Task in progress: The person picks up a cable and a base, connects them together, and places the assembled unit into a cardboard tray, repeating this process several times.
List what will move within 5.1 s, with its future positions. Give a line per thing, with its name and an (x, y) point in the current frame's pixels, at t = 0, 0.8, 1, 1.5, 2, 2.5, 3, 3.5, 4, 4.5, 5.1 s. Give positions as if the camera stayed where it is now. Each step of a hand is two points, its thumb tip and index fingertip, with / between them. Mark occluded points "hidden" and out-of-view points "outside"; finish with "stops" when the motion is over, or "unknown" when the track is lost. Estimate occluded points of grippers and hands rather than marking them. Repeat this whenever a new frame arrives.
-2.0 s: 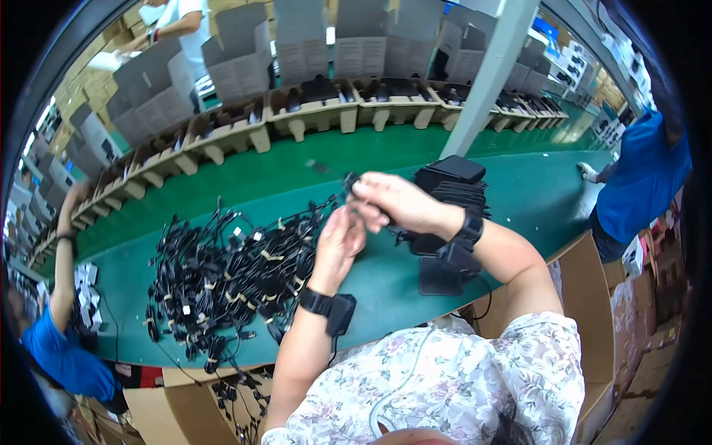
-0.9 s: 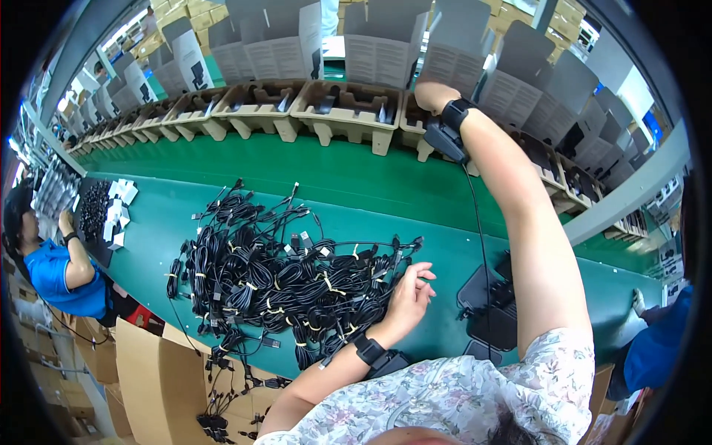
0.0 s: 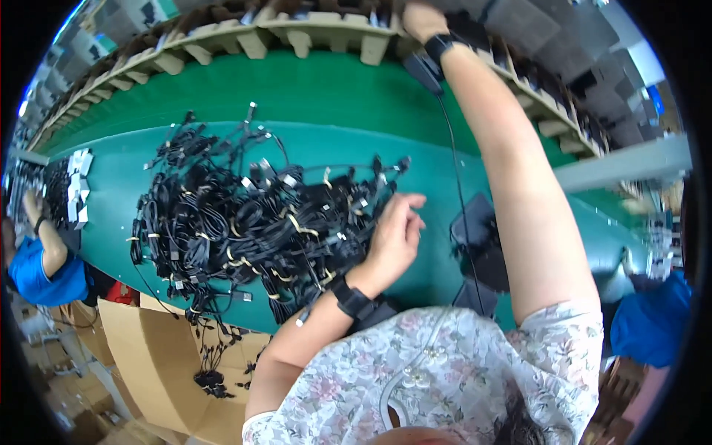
flat black square base: hidden (465, 227) (469, 222) (439, 205) (398, 92) outside hidden hidden hidden hidden hidden
coiled black USB cable: hidden hidden hidden hidden hidden hidden hidden (217, 211) (217, 211) (221, 218) (443, 123)
left hand: (412, 222)/(419, 202) (406, 217)/(413, 200) (409, 215)/(414, 198) (408, 200)/(416, 202) (386, 185)/(407, 188) (407, 199)/(417, 200) (416, 205)/(421, 203) (425, 201)/(429, 199) (428, 199)/(434, 201) (421, 200)/(425, 201) (427, 209)/(409, 159)
right hand: (399, 19)/(402, 17) (471, 239)/(474, 217) (478, 257)/(487, 242) (462, 169)/(440, 169) (416, 88)/(412, 82) outside outside (290, 84)/(296, 76) (189, 220)/(185, 193) (219, 217)/(209, 192) (430, 119)/(387, 104)

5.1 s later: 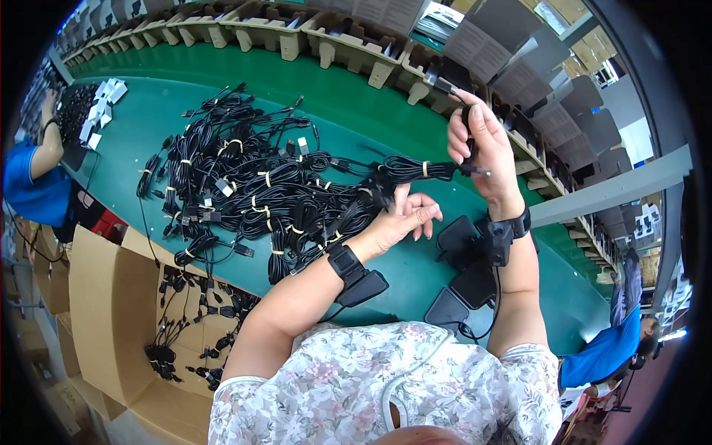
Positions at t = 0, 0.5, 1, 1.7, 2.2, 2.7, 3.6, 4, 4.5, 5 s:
coiled black USB cable: (469, 131) (517, 148) (451, 193) (449, 152) (471, 82) hidden hidden hidden hidden hidden
coiled black USB cable: (418, 170) (391, 167) (433, 216) (441, 217) (442, 215) (444, 217) (438, 218) (436, 215) (440, 217) (412, 207)
left hand: (435, 207)/(424, 172) (402, 171)/(406, 152) (425, 200)/(440, 208) (422, 203)/(421, 178) (428, 215)/(433, 211) (429, 229)/(433, 221) (423, 235)/(427, 223) (421, 234)/(427, 224) (423, 236)/(435, 222) (414, 214)/(410, 196)
right hand: (461, 128)/(436, 112) (546, 121)/(527, 94) (454, 182)/(440, 149) (442, 163)/(437, 149) (477, 76)/(477, 75) (447, 63)/(450, 66) (457, 75)/(457, 69) (462, 78)/(463, 76) (491, 145)/(493, 133) (472, 304)/(488, 282)

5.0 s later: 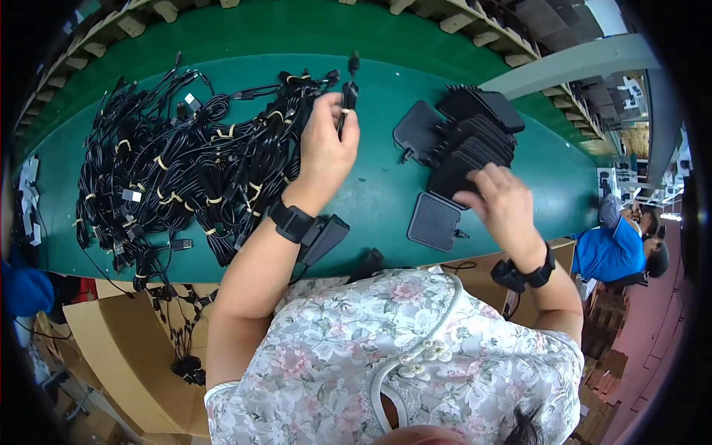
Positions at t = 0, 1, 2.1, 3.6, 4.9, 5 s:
coiled black USB cable: (347, 111) (342, 91) (354, 88) (369, 101) hidden hidden
flat black square base: (434, 221) outside hidden hidden hidden hidden
left hand: (355, 118)/(343, 99) (352, 106)/(340, 80) (344, 91)/(349, 66) (356, 99)/(353, 94) (372, 120)/(363, 112) (370, 119)/(362, 112)
right hand: (462, 206)/(473, 177) outside (381, 70)/(354, 60) (395, 108)/(369, 76) outside outside

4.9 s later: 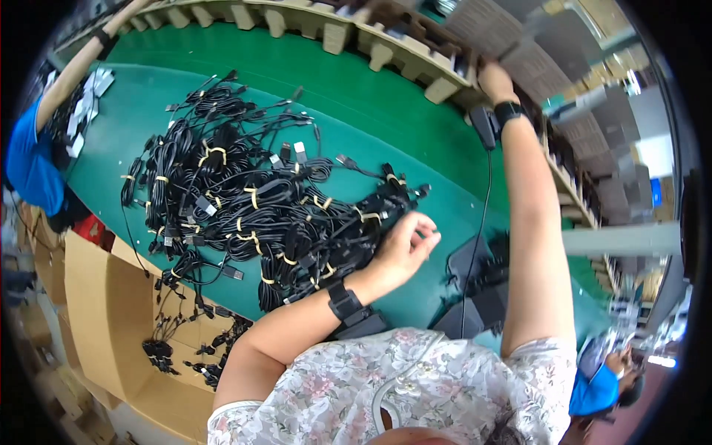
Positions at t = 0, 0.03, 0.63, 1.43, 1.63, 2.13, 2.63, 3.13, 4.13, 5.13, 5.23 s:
flat black square base: (468, 261) (468, 261) (462, 264) (443, 249) (434, 248) (437, 213) (502, 75) (469, 57) hidden hidden hidden
coiled black USB cable: hidden hidden hidden hidden hidden hidden hidden hidden (471, 173) (430, 212) (443, 193)
left hand: (435, 239)/(430, 228) (434, 237)/(429, 227) (426, 229)/(421, 223) (430, 238)/(427, 246) (427, 239)/(423, 250) (425, 221)/(439, 231) (428, 242)/(425, 241) (435, 248)/(432, 244) (450, 246)/(451, 233) (423, 227)/(425, 209) (420, 224)/(419, 206)
right hand: (475, 64)/(476, 61) (474, 68)/(476, 63) (463, 273)/(466, 237) (433, 234)/(439, 220) (423, 231)/(429, 221) (463, 248)/(472, 238) (507, 85)/(506, 85) (478, 69)/(488, 69) (477, 167)/(476, 157) (438, 231)/(439, 209) (452, 209)/(453, 186)

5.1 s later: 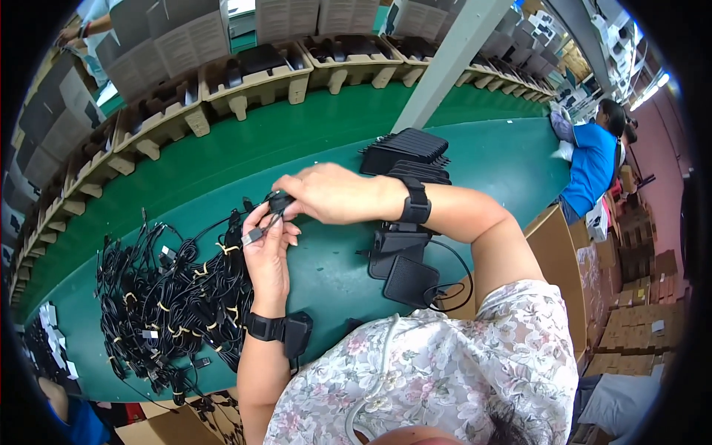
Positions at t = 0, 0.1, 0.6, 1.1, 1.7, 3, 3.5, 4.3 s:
coiled black USB cable: (277, 205) (272, 183) (251, 38) hidden hidden hidden hidden hidden
flat black square base: (411, 281) (411, 281) (411, 281) (411, 281) (411, 281) (339, 242) (260, 191) (235, 43)
flat black square base: (392, 256) (392, 256) (392, 256) (392, 256) (392, 256) (349, 264) (343, 276) (343, 276)
left hand: (280, 221)/(274, 206) (278, 221)/(271, 207) (311, 224)/(300, 213) (320, 224)/(309, 214) (324, 228)/(313, 215) (327, 227)/(320, 215) (264, 210)/(274, 197) (303, 214)/(300, 207)
right hand: (294, 212)/(285, 195) (288, 187)/(276, 170) (258, 38)/(254, 26) (230, 55)/(229, 54) (243, 58)/(246, 55) (335, 223)/(324, 206) (308, 183)/(295, 174) (247, 14)/(245, 11)

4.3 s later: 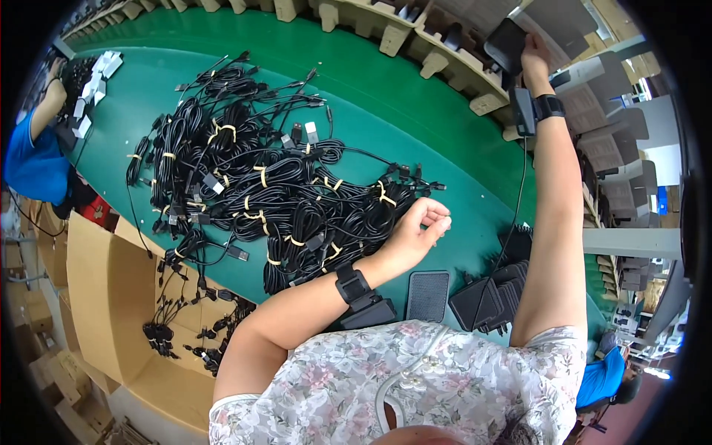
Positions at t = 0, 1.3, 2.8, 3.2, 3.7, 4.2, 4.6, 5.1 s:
coiled black USB cable: hidden (404, 208) (511, 77) hidden hidden hidden hidden hidden
flat black square base: (427, 297) (427, 297) (427, 297) (427, 297) (427, 297) (427, 297) (422, 295) (465, 268)
left hand: (446, 223)/(445, 214) (453, 238)/(451, 232) (446, 215)/(446, 214) (448, 227)/(446, 222) (443, 233)/(441, 226) (440, 217)/(439, 211) (430, 215)/(433, 210) (428, 211)/(431, 208)
right hand: (527, 34)/(525, 29) (420, 214)/(415, 187) (518, 86)/(519, 87) (486, 31)/(492, 36) (480, 54)/(478, 51) (490, 146)/(494, 127) (396, 327)/(416, 270) (444, 275)/(451, 242)

